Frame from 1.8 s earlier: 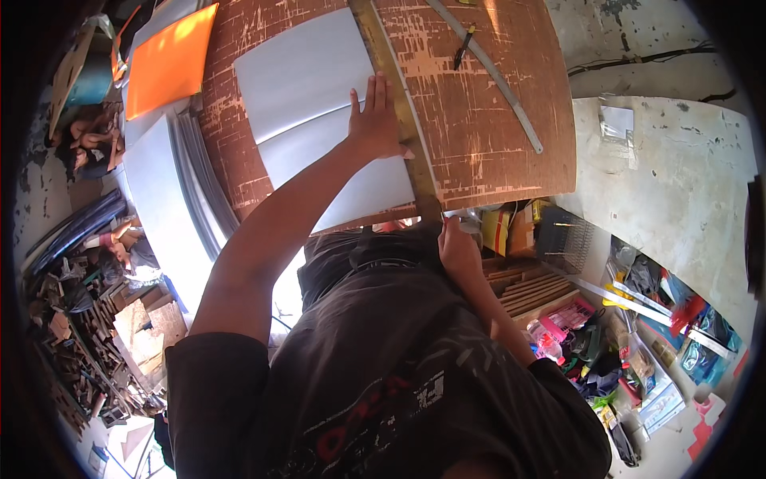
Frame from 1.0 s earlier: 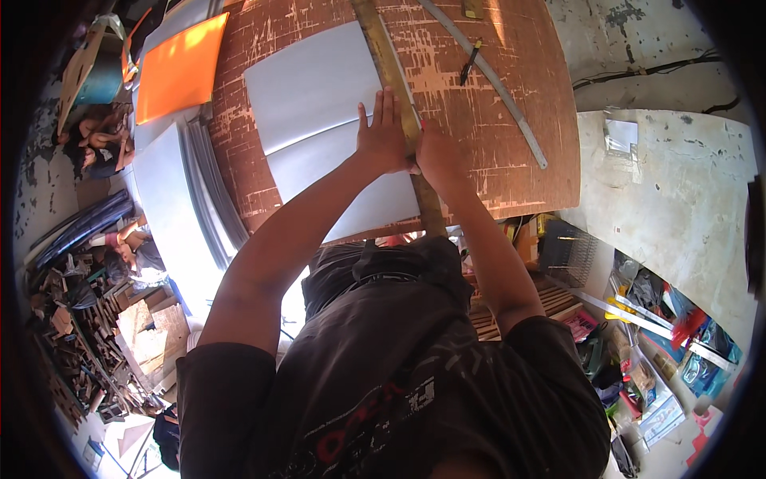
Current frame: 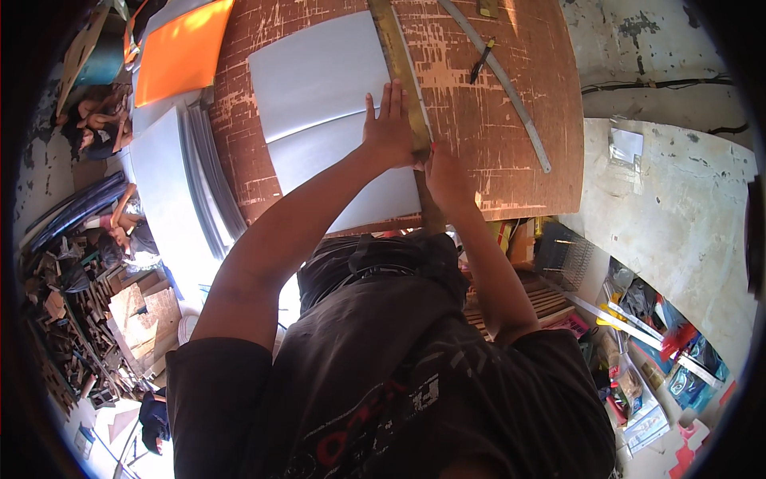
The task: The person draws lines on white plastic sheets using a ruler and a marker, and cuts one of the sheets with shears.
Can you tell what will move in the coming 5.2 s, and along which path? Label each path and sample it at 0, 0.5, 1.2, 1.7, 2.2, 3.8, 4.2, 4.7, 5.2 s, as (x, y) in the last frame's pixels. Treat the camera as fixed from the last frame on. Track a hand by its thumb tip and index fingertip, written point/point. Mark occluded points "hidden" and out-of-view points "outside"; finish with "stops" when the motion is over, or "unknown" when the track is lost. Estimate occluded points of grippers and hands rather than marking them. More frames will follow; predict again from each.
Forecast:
red utility knife: (431, 147) (446, 210) (478, 222) (493, 157) (433, 58) (424, 106) (435, 148) (454, 111) (404, 14)
left hand: (419, 161)/(402, 88) (416, 162)/(402, 89) (419, 157)/(400, 85) (407, 121)/(392, 51) (409, 122)/(392, 56) (412, 123)/(394, 55) unknown
right hand: (431, 151)/(437, 149) (443, 215)/(449, 214) (476, 228)/(483, 231) (491, 164)/(497, 167) (430, 65)/(438, 67) (419, 111)/(428, 107) (431, 154)/(438, 151) (448, 113)/(454, 114) (399, 21)/(408, 21)

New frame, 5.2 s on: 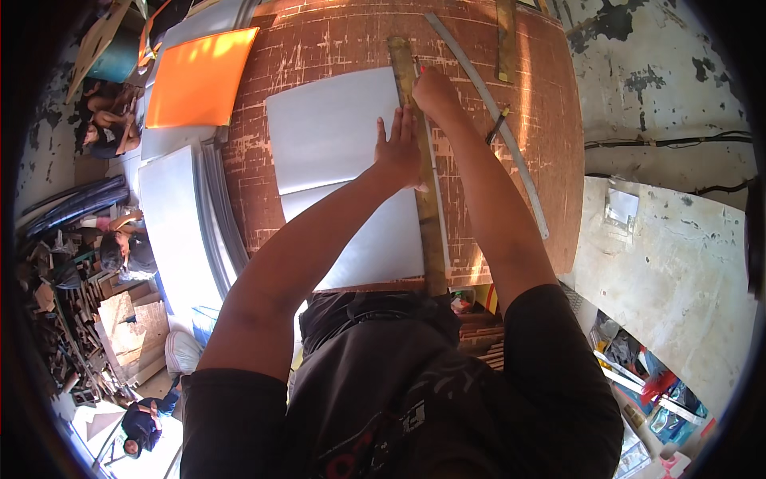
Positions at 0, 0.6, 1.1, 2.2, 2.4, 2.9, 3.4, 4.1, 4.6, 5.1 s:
red utility knife: (423, 69) (419, 81) (433, 162) (422, 70) (417, 76) (422, 79) (433, 160) (447, 218) (486, 183) (494, 184)
thin white plastic offcut strips: hidden hidden hidden hidden hidden hidden hidden (432, 161) (460, 165) (469, 163)
right hand: (418, 77)/(426, 76) (415, 90)/(424, 87) (433, 170)/(439, 165) (418, 74)/(425, 74) (412, 82)/(421, 82) (414, 88)/(423, 84) (431, 166)/(439, 162) (454, 228)/(459, 223) (471, 180)/(484, 173) (487, 182)/(494, 182)

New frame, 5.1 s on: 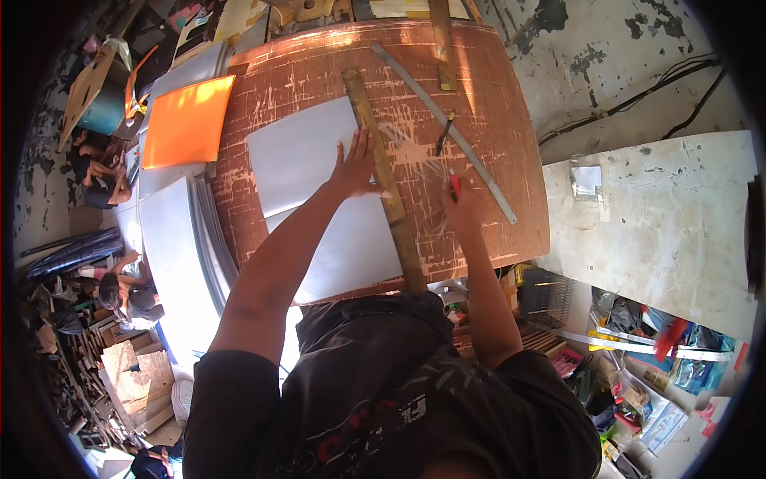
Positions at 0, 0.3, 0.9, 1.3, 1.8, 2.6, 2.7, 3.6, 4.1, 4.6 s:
red utility knife: (455, 183) (502, 136) (436, 250) (426, 272) (424, 280) (433, 263) (435, 252) (458, 187) (526, 154) (510, 111)
thin white plastic offcut strips: (431, 170) (465, 178) (449, 191) (449, 191) (449, 191) (449, 191) (449, 191) (441, 183) (488, 177) (487, 90)
left hand: (388, 196)/(370, 132) (387, 195)/(369, 131) (386, 194)/(369, 131) (405, 247)/(397, 185) unknown
right hand: (448, 183)/(455, 181) (486, 142)/(493, 145) (432, 251)/(439, 252) (424, 274)/(430, 274) (423, 287)/(430, 285) (426, 265)/(434, 262) (424, 254)/(434, 251) (448, 187)/(458, 181) (510, 149)/(514, 155) (494, 111)/(502, 113)

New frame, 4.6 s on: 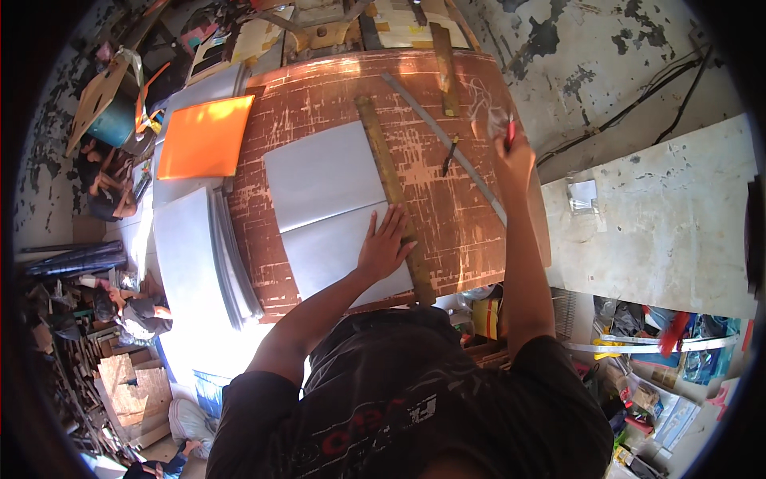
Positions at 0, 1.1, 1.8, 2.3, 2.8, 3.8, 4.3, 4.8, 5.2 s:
red utility knife: (510, 132) (446, 217) (467, 217) (468, 217) (471, 219) (481, 209) (481, 203) (482, 207) (486, 216)
long brass ruler: (394, 195) (398, 173) (421, 172) (424, 168) (430, 164) stops
open white plastic sheets with center crease: (335, 214) (341, 213) (336, 211) (339, 212) (326, 182) (350, 227) stops
left hand: (412, 240)/(404, 210) (286, 197)/(261, 194) (271, 180)/(270, 175) (280, 179)/(282, 177) (261, 185)/(263, 179) (324, 289)/(333, 301) (359, 235)/(352, 206) (360, 232)/(351, 204) (283, 208)/(251, 196)
right hand: (495, 133)/(502, 135) (429, 223)/(443, 222) (451, 219)/(463, 221) (448, 221)/(466, 216) (448, 223)/(470, 214) (467, 206)/(484, 206) (477, 206)/(489, 201) (475, 206)/(492, 200) (428, 238)/(447, 215)

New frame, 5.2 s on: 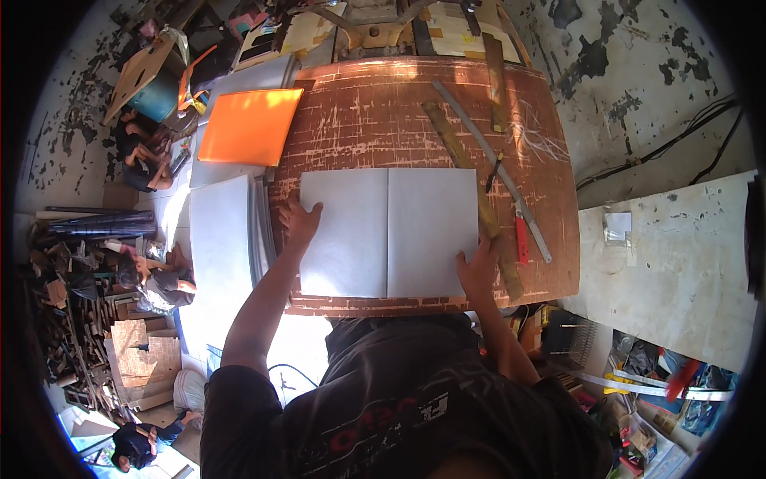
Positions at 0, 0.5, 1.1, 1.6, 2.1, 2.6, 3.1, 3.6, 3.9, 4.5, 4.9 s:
open white plastic sheets with center crease: (388, 232) (388, 235) (389, 234) (390, 233) (400, 223) (395, 225) (393, 226) (394, 222) (395, 166) (402, 94) (392, 94)
left hand: (321, 203)/(291, 188) (310, 208)/(295, 201) (318, 208)/(308, 197) (321, 224)/(322, 218) (329, 217)/(331, 213) (321, 219)/(322, 212) unknown
right hand: (462, 251)/(484, 231) (461, 242)/(478, 225) (462, 239)/(476, 226) (469, 236)/(466, 222) (466, 218)/(467, 204) (463, 233)/(481, 219) (467, 233)/(485, 218) (474, 230)/(477, 217) (486, 164)/(484, 147) (463, 90)/(471, 80) (481, 95)/(485, 86)

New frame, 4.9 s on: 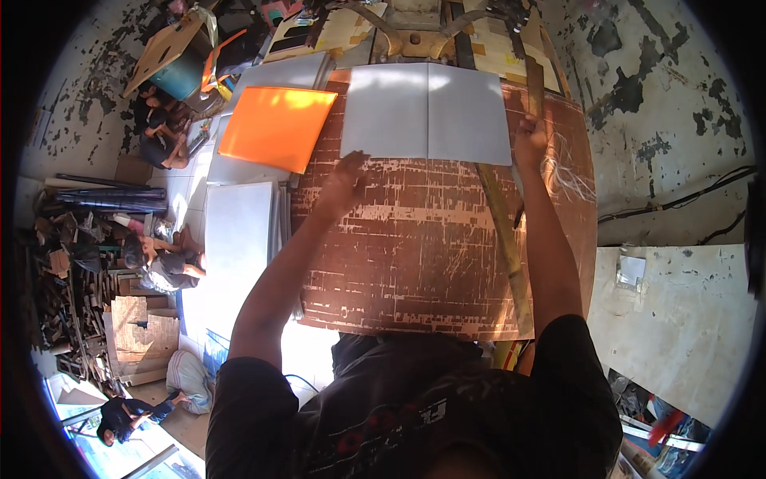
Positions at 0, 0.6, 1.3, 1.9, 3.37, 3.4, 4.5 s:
folded white plastic sheet: (239, 239) (239, 239) (242, 251) (238, 245) (451, 215) (450, 215) (461, 216)
left hand: (364, 173)/(363, 152) (229, 202)/(203, 211) (279, 207)/(252, 204) (247, 208)/(241, 216) (404, 227)/(410, 231) (408, 229)/(414, 232) (426, 242)/(435, 241)
right hand: (521, 123)/(526, 114) (500, 234)/(504, 223) (479, 244)/(480, 230) (462, 253)/(462, 242) (482, 232)/(484, 223) (487, 237)/(488, 228) (457, 287)/(454, 278)

